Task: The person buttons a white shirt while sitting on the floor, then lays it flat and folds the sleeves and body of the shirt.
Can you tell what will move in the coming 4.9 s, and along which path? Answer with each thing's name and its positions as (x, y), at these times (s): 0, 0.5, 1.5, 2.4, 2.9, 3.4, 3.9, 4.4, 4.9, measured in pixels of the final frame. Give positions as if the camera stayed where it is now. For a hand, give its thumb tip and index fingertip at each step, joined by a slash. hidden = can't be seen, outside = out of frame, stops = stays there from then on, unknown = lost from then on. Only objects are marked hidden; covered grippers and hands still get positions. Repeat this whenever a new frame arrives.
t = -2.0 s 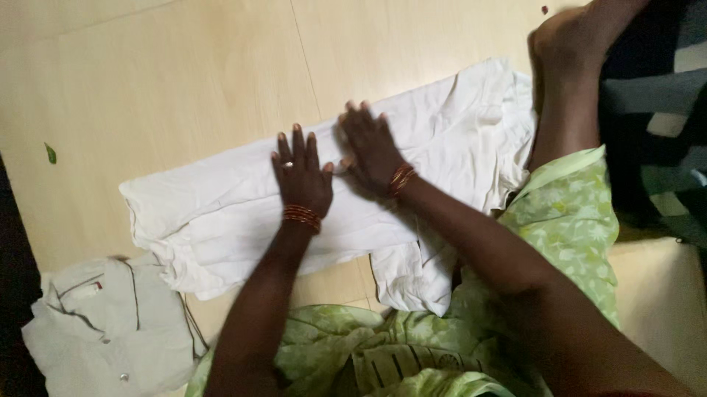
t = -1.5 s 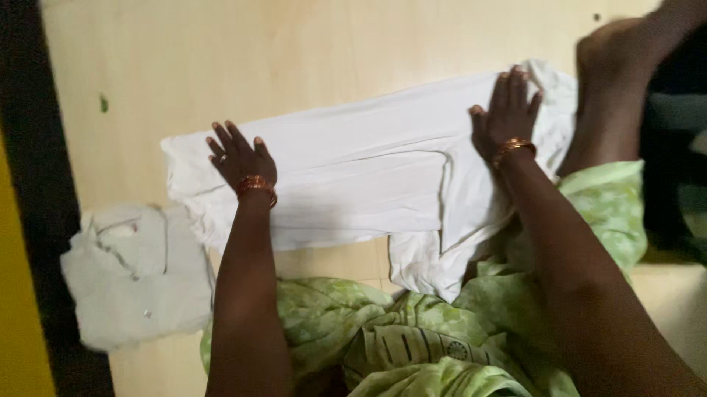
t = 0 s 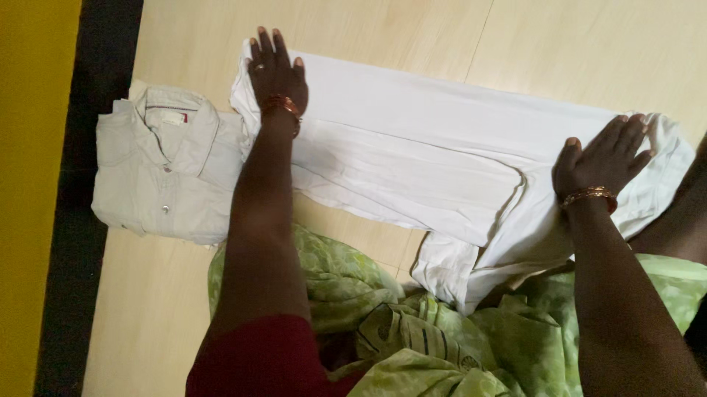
white long-sleeved shirt: (433, 165) (433, 165) (433, 165) (487, 231) (538, 289) (544, 315) (431, 149) (446, 169) (441, 159)
left hand: (301, 59)/(276, 28) (361, 126)/(327, 94) (397, 150)/(393, 112) (418, 297)/(409, 266) (473, 283)/(454, 257) (604, 307)/(642, 245) (305, 97)/(284, 88) (341, 95)/(330, 95) (310, 91)/(295, 85)
right hand: (572, 142)/(626, 117) (571, 130)/(623, 107) (613, 183)/(629, 171) (501, 332)/(510, 323) (541, 315)/(545, 308) (564, 307)/(563, 298) (542, 265)/(542, 259) (529, 187)/(536, 178) (505, 174)/(535, 153)

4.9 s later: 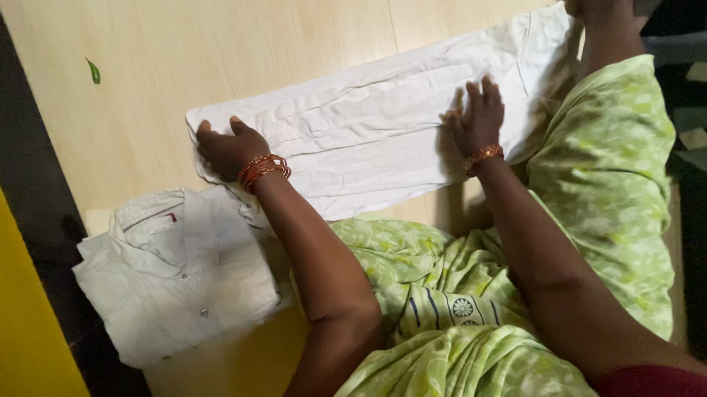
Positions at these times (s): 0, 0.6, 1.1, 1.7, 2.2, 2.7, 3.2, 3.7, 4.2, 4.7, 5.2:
white long-sleeved shirt: (387, 127) (410, 110) (418, 102) (407, 105) (409, 113) (397, 109) (389, 108) (429, 105) (450, 111) (447, 111) (397, 131)
left hand: (230, 124)/(213, 125) (397, 60)/(398, 55) (399, 52)/(388, 49) (386, 40)/(385, 37) (387, 55)/(369, 47) (357, 59)/(340, 60) (342, 52)/(336, 56) (435, 45)/(435, 36) (466, 31)/(462, 27) (417, 117)/(407, 87) (385, 142)/(371, 107)
right hand: (451, 113)/(469, 82) (422, 121)/(426, 111) (429, 115)/(428, 108) (423, 124)/(423, 120) (419, 126)/(422, 126) (398, 134)/(400, 121) (397, 134)/(398, 129) (465, 122)/(468, 113) (476, 125)/(478, 113) (531, 78)/(536, 66) (548, 22)/(551, 15)

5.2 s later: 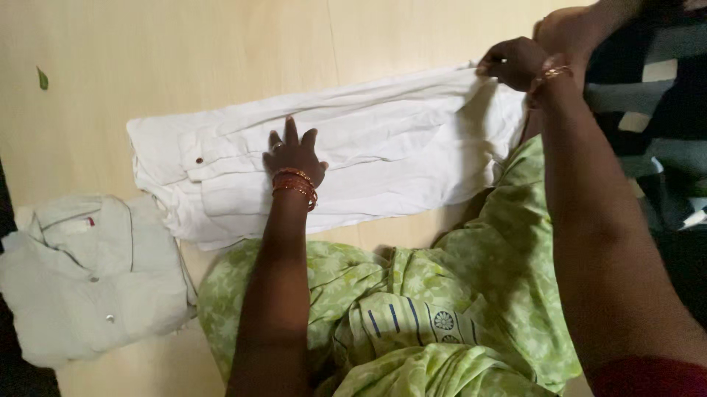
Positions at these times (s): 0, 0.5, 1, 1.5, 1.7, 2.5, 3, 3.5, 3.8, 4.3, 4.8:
white long-sleeved shirt: (337, 157) (333, 152) (325, 146) (325, 146) (325, 146) (355, 147) (379, 153) (365, 144) stops
left hand: (324, 166)/(313, 130) (325, 148)/(315, 115) (327, 160)/(315, 106) (327, 159)/(304, 100) (328, 159)/(305, 101) (422, 102)/(420, 84) (469, 65)/(460, 61) (448, 90)/(460, 67) (438, 160)/(440, 125) (358, 126)/(346, 96) (276, 118)/(255, 88)
right hand: (479, 69)/(483, 64) (450, 103)/(450, 87) (365, 135)/(374, 107) (424, 97)/(445, 63) (457, 88)/(466, 60) (427, 139)/(437, 151) (433, 153)/(439, 162) (438, 158)/(443, 168) (401, 144)/(404, 124) (433, 109)/(473, 78) (433, 101)/(471, 67)

